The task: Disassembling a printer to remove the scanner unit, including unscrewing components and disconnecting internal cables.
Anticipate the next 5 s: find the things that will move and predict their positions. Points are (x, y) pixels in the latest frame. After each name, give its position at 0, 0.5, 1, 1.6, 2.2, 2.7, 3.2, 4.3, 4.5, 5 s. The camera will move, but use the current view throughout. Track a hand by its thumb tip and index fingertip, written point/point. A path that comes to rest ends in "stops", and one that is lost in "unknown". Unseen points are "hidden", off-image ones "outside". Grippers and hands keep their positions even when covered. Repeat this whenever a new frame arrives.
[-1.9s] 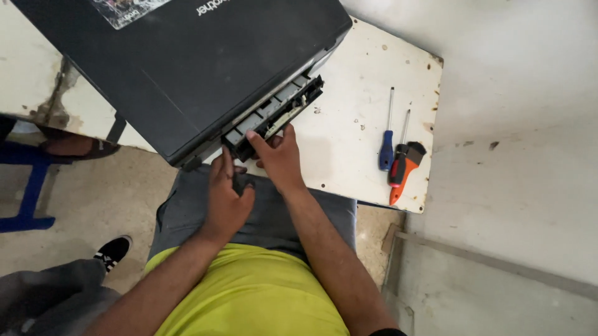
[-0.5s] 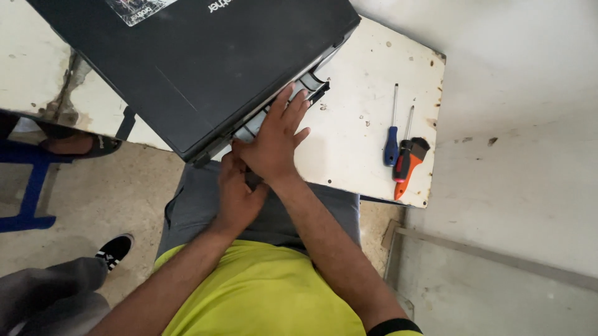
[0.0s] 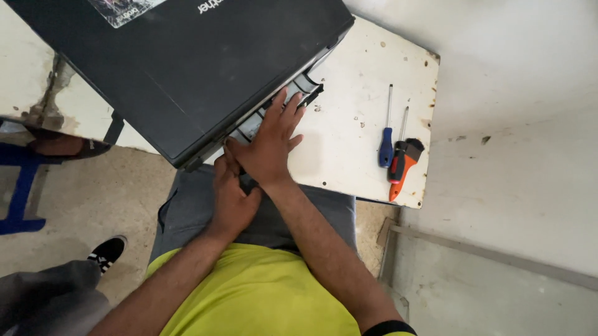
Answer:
black Brother printer: (192, 65) (192, 65) (192, 65) (192, 65) hidden hidden (187, 35) (198, 38) (201, 34) (207, 34)
orange-handled brush: (407, 165) (407, 165) (407, 165) (407, 165) (407, 165) (407, 165) (414, 164) (297, 75) (257, 128) (437, 17)
left hand: (255, 181)/(251, 163) (247, 180)/(241, 157) (237, 180)/(224, 152) (129, 125)/(135, 110) unknown
right hand: (229, 138)/(287, 91) (228, 138)/(287, 92) (277, 113)/(290, 106) (275, 116)/(294, 99) (338, 160)/(354, 144) (378, 168)/(383, 159) (406, 183)/(413, 165) (313, 109)/(305, 75) (275, 152)/(263, 119) (437, 32)/(441, 50)

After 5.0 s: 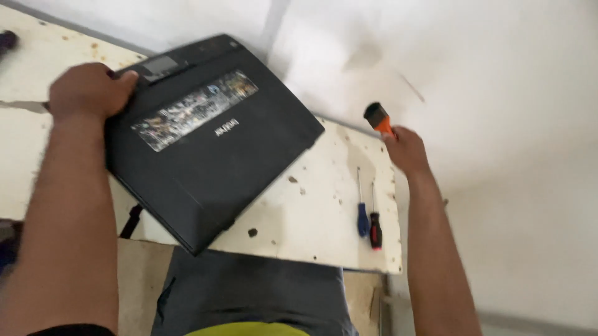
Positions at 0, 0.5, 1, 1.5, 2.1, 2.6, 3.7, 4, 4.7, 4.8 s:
black Brother printer: (210, 140) (211, 139) (207, 146) (199, 174) (203, 168) (239, 177) (261, 189) (285, 184) stops
orange-handled brush: (383, 124) (338, 233) (327, 251) (278, 260) (324, 220) (372, 186) (339, 283) (386, 272) (432, 273) (433, 254)
left hand: (139, 71)/(110, 88) (139, 72)/(111, 91) (133, 86)/(105, 109) (112, 122)/(108, 152) (99, 188)/(104, 186) (189, 232)/(199, 233) (155, 176)/(178, 157) (192, 217)/(192, 185) (168, 181)/(170, 163) (149, 171)/(143, 154)
right hand: (385, 135)/(390, 146) (331, 239)/(344, 255) (314, 254)/(308, 248) (253, 297)/(291, 228) (302, 243)/(326, 225) (347, 194)/(351, 190) (308, 292)/(341, 255) (354, 271)/(376, 251) (408, 262)/(398, 259) (408, 249)/(400, 244)

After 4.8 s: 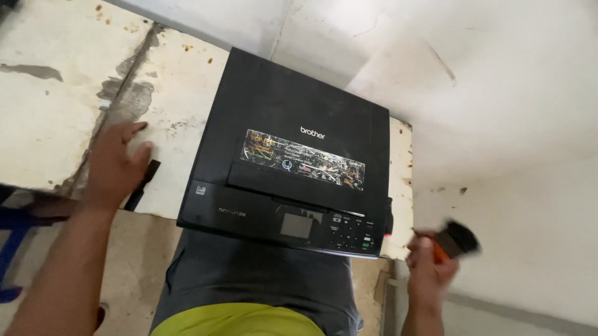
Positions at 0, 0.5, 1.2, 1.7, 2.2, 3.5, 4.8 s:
orange-handled brush: (446, 247) (251, 67) (218, 157) (231, 11) (216, 58) (232, 65) (254, 47)
left hand: (150, 146)/(144, 128) (154, 150)/(137, 129) stops
right hand: (420, 241)/(411, 234) (268, 79)/(265, 61) (242, 161)/(226, 170) outside/(237, 3) (222, 46)/(223, 42) (248, 40)/(241, 54) (275, 34)/(264, 48)

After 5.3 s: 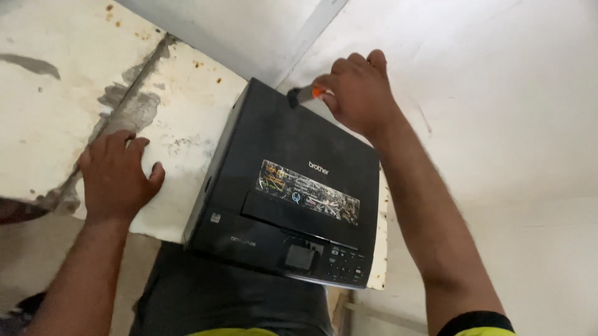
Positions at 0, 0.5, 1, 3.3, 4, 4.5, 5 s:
orange-handled brush: (316, 92) (259, 106) (248, 148) (378, 232) (378, 168) (414, 162) (280, 78)
right hand: (318, 97)/(309, 96) (272, 90)/(269, 99) (275, 146)/(265, 149) (385, 252)/(377, 222) (383, 187)/(371, 164) (427, 173)/(407, 163) (302, 83)/(296, 86)

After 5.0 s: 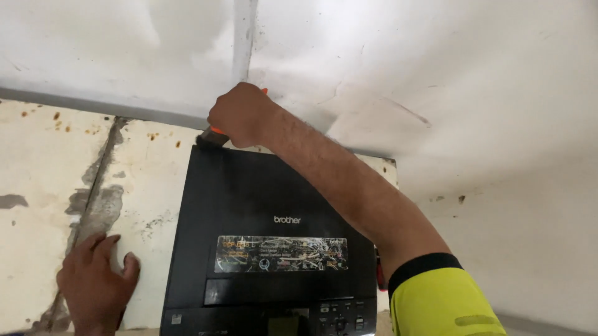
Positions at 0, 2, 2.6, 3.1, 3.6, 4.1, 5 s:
black Brother printer: (276, 247) (260, 246) (280, 269) (291, 304) stops
orange-handled brush: (217, 132) (395, 273) stops
printer scanner unit lid: (278, 226) (278, 226) (281, 233) (295, 208) (301, 129) (300, 124) (300, 132)
left hand: (125, 259)/(112, 239) (176, 270)/(173, 262) (200, 285)/(180, 293) (185, 217)/(148, 278) (188, 96)/(155, 161) (145, 267)/(142, 256) (153, 267)/(151, 254)
right hand: (244, 127)/(238, 133) (386, 304)/(401, 276) (364, 299)/(378, 266) (400, 273)/(420, 229) (400, 149)/(431, 128) (399, 141)/(422, 119) (374, 145)/(416, 85)

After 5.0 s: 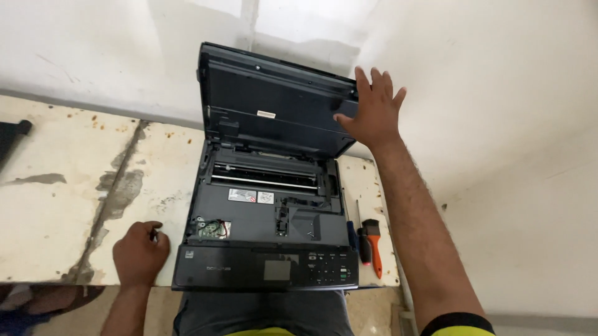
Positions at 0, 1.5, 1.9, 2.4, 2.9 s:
printer scanner unit lid: (278, 101) (296, 121) stops
left hand: (159, 235)/(158, 226) (209, 226)/(207, 209) (214, 230)/(208, 222) (210, 225)/(207, 224) (211, 224)/(212, 226)
right hand: (337, 118)/(360, 70) (337, 275)/(352, 244) (337, 277)/(346, 247) (339, 275)/(346, 248) (340, 271)/(345, 250)

